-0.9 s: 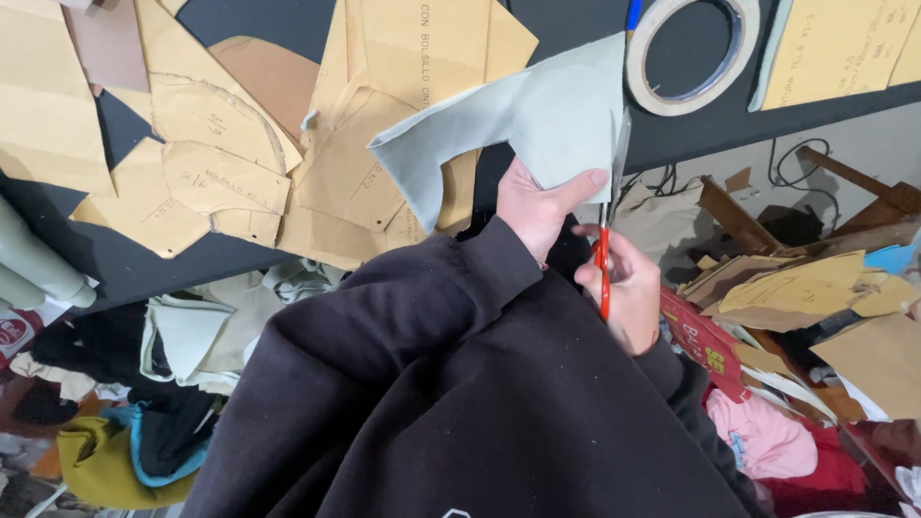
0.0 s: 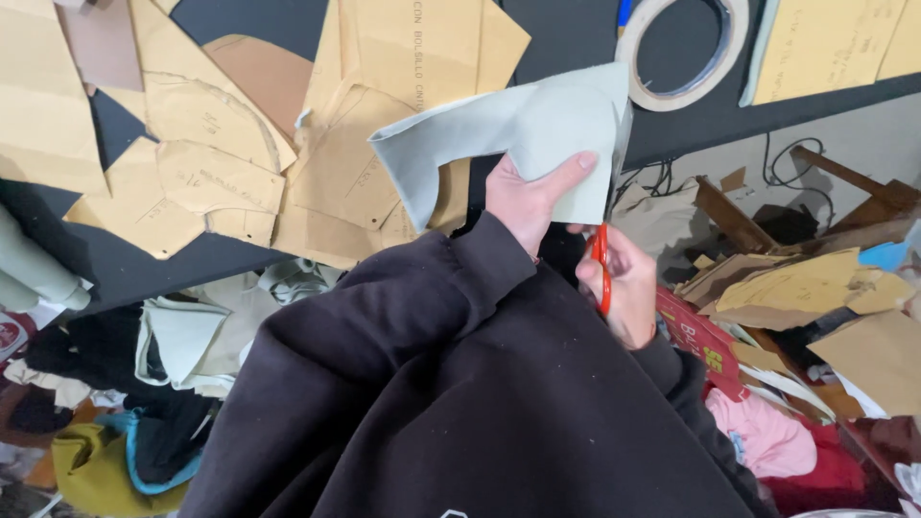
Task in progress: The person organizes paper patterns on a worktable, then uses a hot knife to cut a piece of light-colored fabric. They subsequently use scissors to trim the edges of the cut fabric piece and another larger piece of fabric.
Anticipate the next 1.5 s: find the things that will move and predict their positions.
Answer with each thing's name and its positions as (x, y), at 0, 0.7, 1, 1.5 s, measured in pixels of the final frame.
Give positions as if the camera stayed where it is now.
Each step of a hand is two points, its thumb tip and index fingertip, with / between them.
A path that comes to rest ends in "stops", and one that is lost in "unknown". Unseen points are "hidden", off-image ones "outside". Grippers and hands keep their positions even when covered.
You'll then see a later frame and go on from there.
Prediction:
left hand: (588, 158)/(583, 140) (570, 146)/(569, 134) (575, 161)/(573, 149) (564, 162)/(561, 142)
right hand: (577, 261)/(578, 228) (576, 271)/(577, 243) (602, 261)/(585, 246) (587, 267)/(585, 239)

